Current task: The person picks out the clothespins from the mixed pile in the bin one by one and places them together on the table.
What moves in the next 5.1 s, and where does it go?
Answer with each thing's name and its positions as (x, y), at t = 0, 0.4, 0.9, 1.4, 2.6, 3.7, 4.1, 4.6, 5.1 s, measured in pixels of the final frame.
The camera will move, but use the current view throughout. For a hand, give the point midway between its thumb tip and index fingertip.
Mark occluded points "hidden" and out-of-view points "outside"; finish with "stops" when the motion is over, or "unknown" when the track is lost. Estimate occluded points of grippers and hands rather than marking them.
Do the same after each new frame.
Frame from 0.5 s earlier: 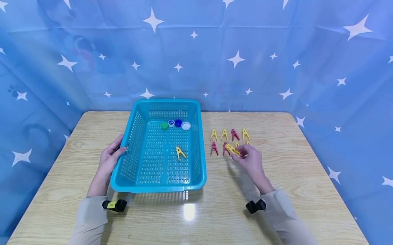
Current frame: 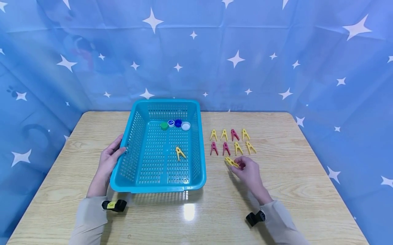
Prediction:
right hand: (237, 166) (237, 170) (234, 173) (233, 171) (196, 130) (174, 136) (179, 144) (179, 146) (174, 145)

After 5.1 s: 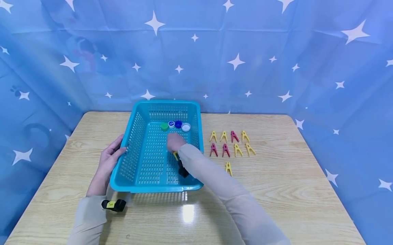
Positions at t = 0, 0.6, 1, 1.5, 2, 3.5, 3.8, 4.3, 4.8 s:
yellow clothespin: (175, 154) (161, 150) (160, 149) (160, 146) (157, 144) (157, 124) (165, 120) (181, 119) (202, 125)
right hand: (174, 146) (163, 141) (160, 141) (165, 149) (163, 149) (162, 125) (169, 122) (186, 122) (208, 127)

